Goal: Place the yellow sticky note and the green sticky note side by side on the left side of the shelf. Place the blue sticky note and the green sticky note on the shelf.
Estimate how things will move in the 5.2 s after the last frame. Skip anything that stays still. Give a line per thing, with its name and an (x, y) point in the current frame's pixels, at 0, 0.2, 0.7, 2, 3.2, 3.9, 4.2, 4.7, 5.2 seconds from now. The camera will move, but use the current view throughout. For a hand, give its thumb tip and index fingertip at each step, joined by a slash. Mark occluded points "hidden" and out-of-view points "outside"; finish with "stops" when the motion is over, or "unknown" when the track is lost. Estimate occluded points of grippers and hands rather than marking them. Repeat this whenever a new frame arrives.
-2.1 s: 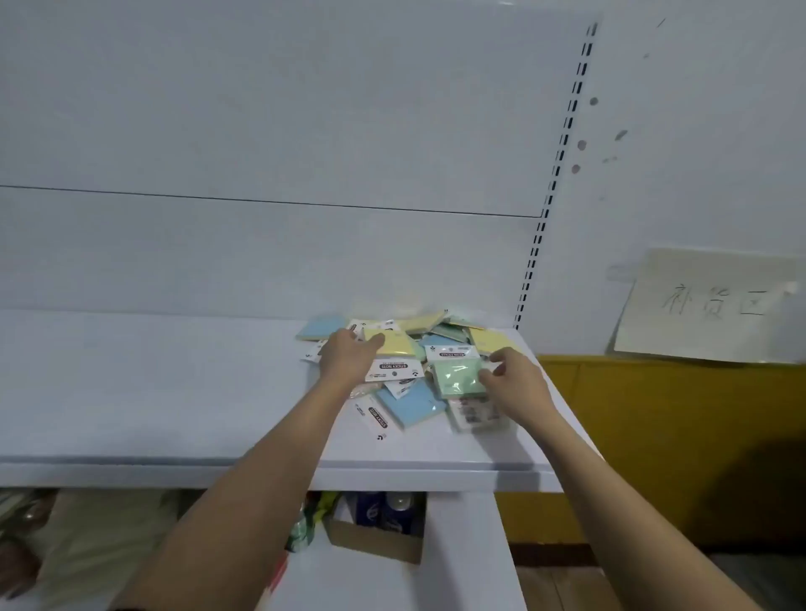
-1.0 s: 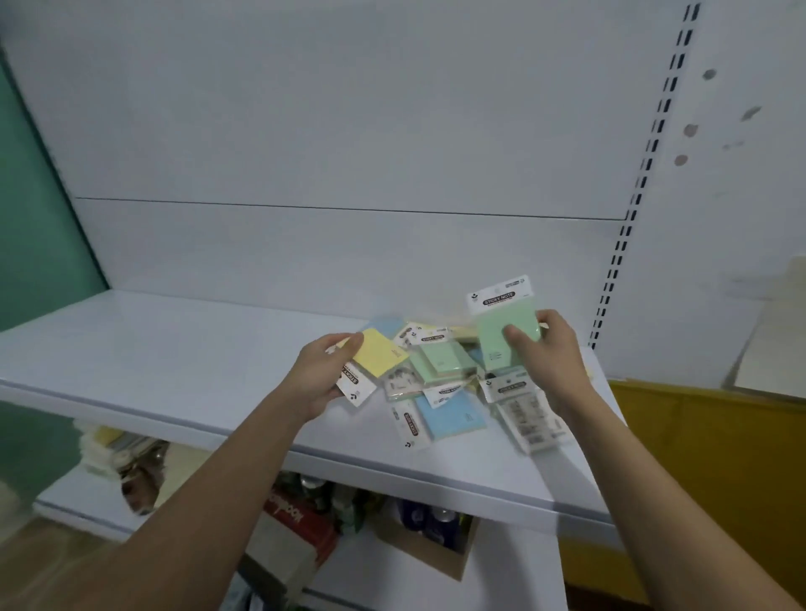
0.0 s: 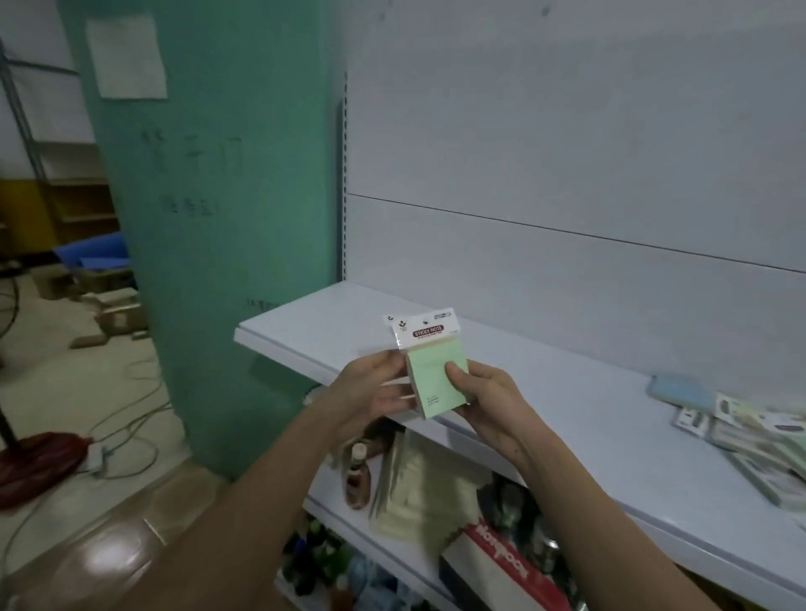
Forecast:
yellow sticky note pack: (401, 340) (357, 325) (324, 272) (362, 275) stops
green sticky note pack: (436, 365) (407, 320) (385, 275) stops
blue sticky note pack: (686, 393) (686, 393) (686, 393) (686, 393) (686, 393) (686, 393) (686, 393) (686, 393) (678, 407)
left hand: (405, 351)/(420, 356) (339, 326)/(348, 328) (310, 275)/(313, 270) (347, 276)/(349, 266) (381, 270)/(389, 268) (631, 460)/(636, 436) (717, 461)/(715, 443) (662, 384)/(657, 376) (683, 409)/(672, 396)
right hand: (448, 370)/(432, 366) (414, 321)/(403, 317) (392, 279)/(394, 274) (397, 284)/(403, 284) (411, 275)/(429, 281) (687, 506)/(737, 523) outside outside outside

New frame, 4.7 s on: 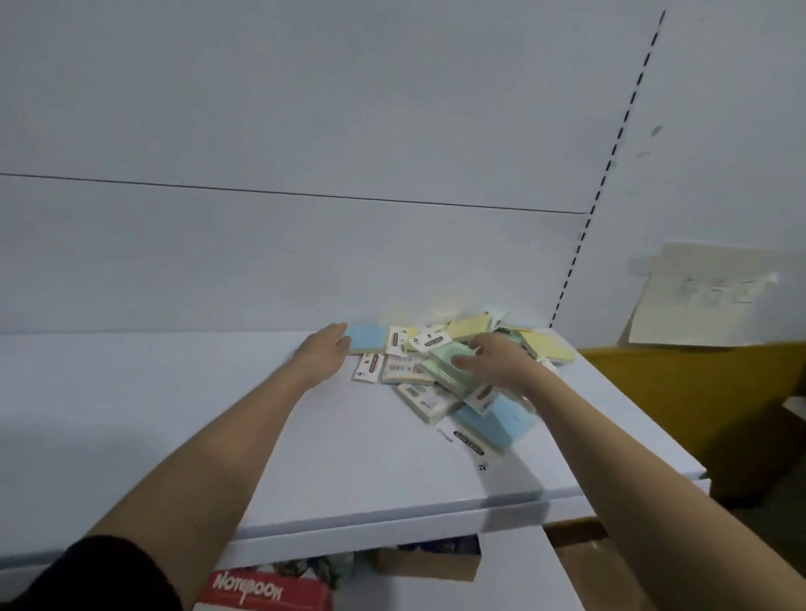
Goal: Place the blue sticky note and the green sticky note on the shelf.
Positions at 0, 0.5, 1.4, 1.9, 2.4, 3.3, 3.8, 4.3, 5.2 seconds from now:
blue sticky note pack: (371, 338) (370, 351) (347, 354) (298, 309) outside outside (54, 309) (39, 312) (28, 309)
green sticky note pack: (451, 355) (451, 356) (471, 320) (421, 294) (157, 329) (18, 334) (96, 310) (77, 304) outside
left hand: (346, 339)/(345, 330) (369, 357)/(360, 345) (348, 357)/(343, 349) (313, 339)/(293, 325) outside outside (6, 334)/(1, 323) outside outside
right hand: (455, 357)/(469, 349) (449, 344)/(465, 338) (491, 320)/(488, 319) (446, 312)/(438, 301) (184, 365)/(181, 348) (18, 355)/(23, 344) (87, 332)/(91, 317) (71, 324)/(80, 314) outside

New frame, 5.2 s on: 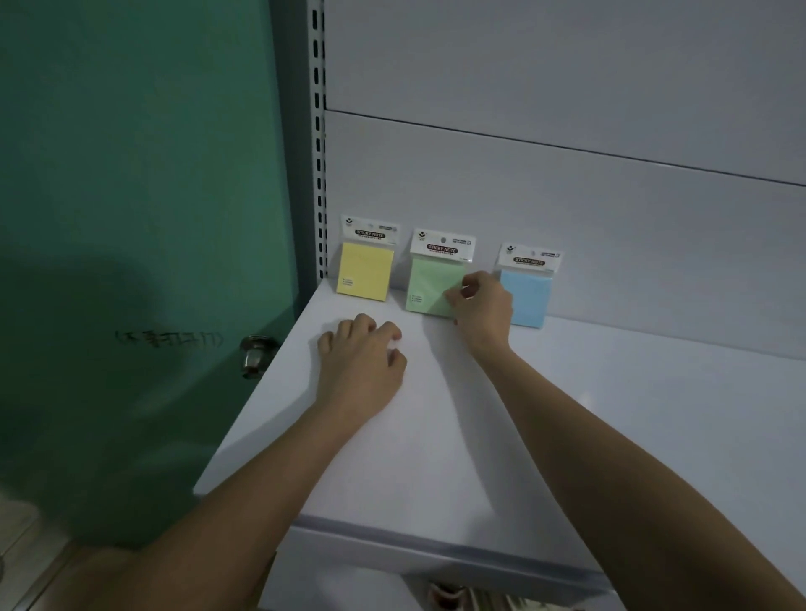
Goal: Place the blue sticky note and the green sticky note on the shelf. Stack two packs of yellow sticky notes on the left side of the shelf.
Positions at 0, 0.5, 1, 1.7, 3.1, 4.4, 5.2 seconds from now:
yellow sticky note pack: outside outside outside outside outside outside (364, 308)
yellow sticky note pack: outside outside outside outside outside outside (449, 287)
left hand: (392, 344)/(395, 329) (391, 348)/(394, 332) (663, 454)/(615, 422) outside outside outside (349, 332)/(335, 320)
right hand: (456, 290)/(459, 284) (465, 303)/(476, 301) (762, 459)/(729, 443) outside outside outside (480, 312)/(480, 302)

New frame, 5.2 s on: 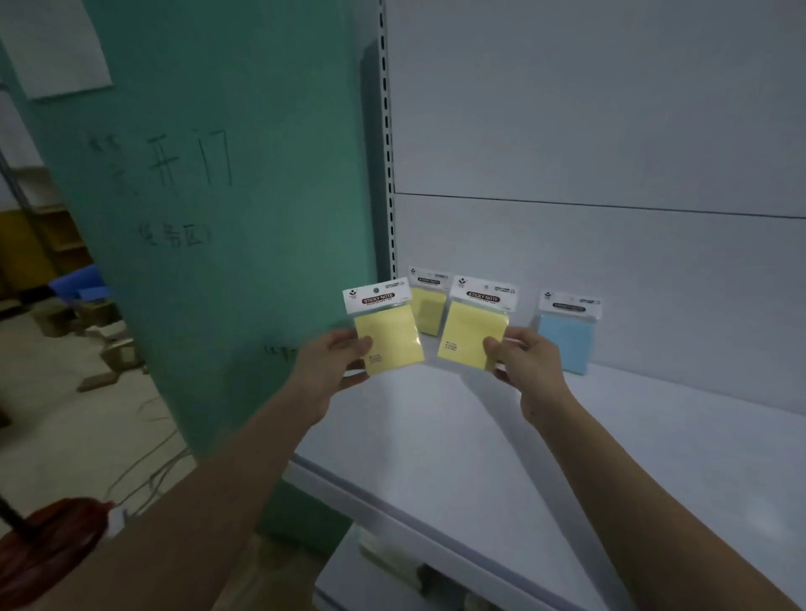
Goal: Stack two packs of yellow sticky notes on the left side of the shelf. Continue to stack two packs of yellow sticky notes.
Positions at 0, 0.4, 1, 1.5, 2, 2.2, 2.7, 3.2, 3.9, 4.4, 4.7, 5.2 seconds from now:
yellow sticky note pack: (385, 328) (387, 305) (405, 305) (405, 298) (420, 279) (420, 279) hidden hidden hidden hidden hidden hidden
yellow sticky note pack: (476, 324) (469, 311) (472, 322) (421, 322) (421, 315) (420, 314) (420, 306) stops
left hand: (371, 343)/(368, 335) (376, 317)/(377, 310) (394, 317)/(396, 306) (397, 316)/(398, 300) (385, 315)/(390, 307) (380, 311)/(387, 304) (387, 309)/(396, 300) (572, 463)/(563, 435) unknown
right hand: (489, 343)/(492, 335) (474, 327)/(478, 316) (472, 338)/(476, 333) (425, 331)/(428, 325) (424, 325)/(432, 319) (422, 323)/(430, 317) (422, 311)/(435, 323) (599, 493)/(629, 479) unknown

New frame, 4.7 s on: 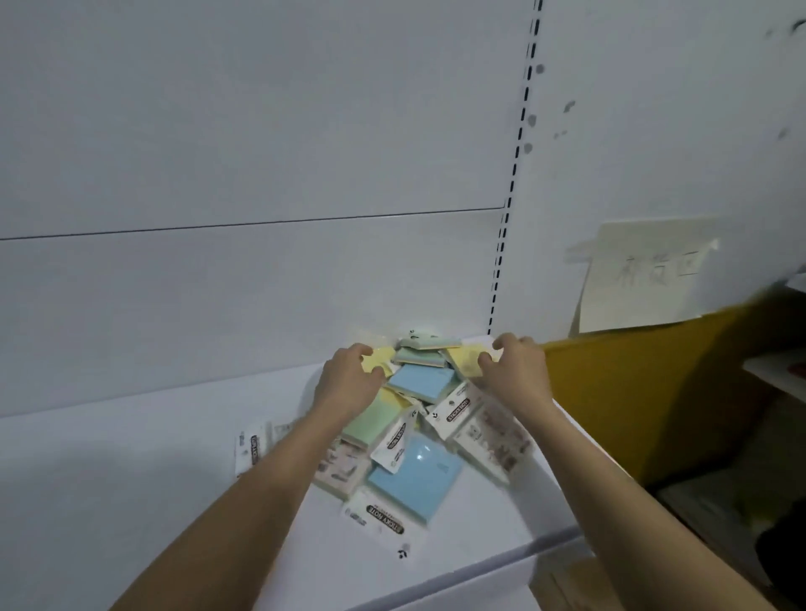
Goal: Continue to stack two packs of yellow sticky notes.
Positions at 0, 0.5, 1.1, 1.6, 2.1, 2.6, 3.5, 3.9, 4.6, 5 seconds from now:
yellow sticky note pack: (378, 362) (367, 365) (353, 351) (227, 339) outside hidden outside outside outside outside
yellow sticky note pack: (469, 360) (473, 363) (461, 349) (357, 331) outside outside outside outside outside outside
left hand: (380, 367)/(371, 351) (378, 372)/(353, 354) (364, 360)/(341, 328) (236, 349)/(178, 317) unknown
right hand: (484, 352)/(497, 345) (462, 358)/(485, 355) (466, 339)/(473, 323) (369, 327)/(367, 315) outside outside outside outside outside outside

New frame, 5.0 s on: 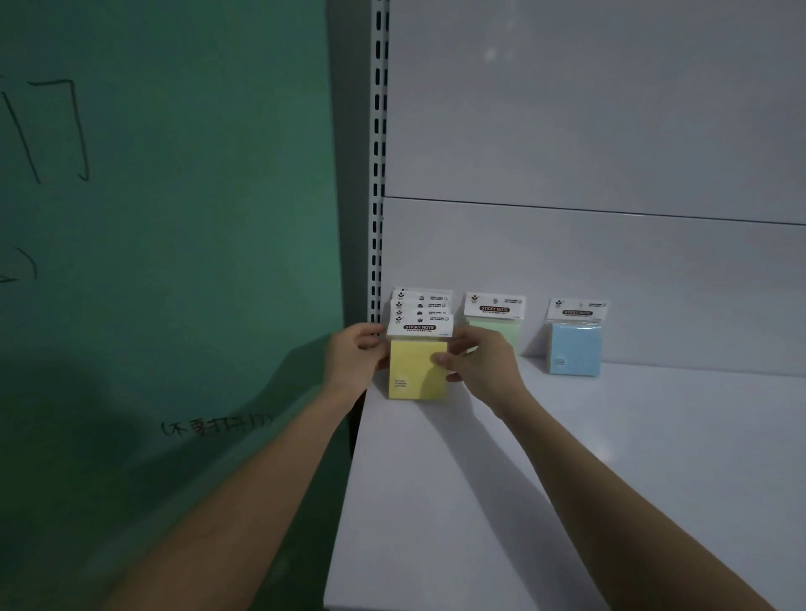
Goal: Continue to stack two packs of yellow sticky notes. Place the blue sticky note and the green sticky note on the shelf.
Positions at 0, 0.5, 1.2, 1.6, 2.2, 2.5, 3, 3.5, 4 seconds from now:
left hand: (387, 346)/(383, 329) (360, 345)/(368, 331) (613, 429)/(573, 393) outside outside outside outside outside outside
right hand: (437, 360)/(442, 347) (438, 348)/(455, 330) (652, 439)/(639, 439) outside outside outside outside outside outside

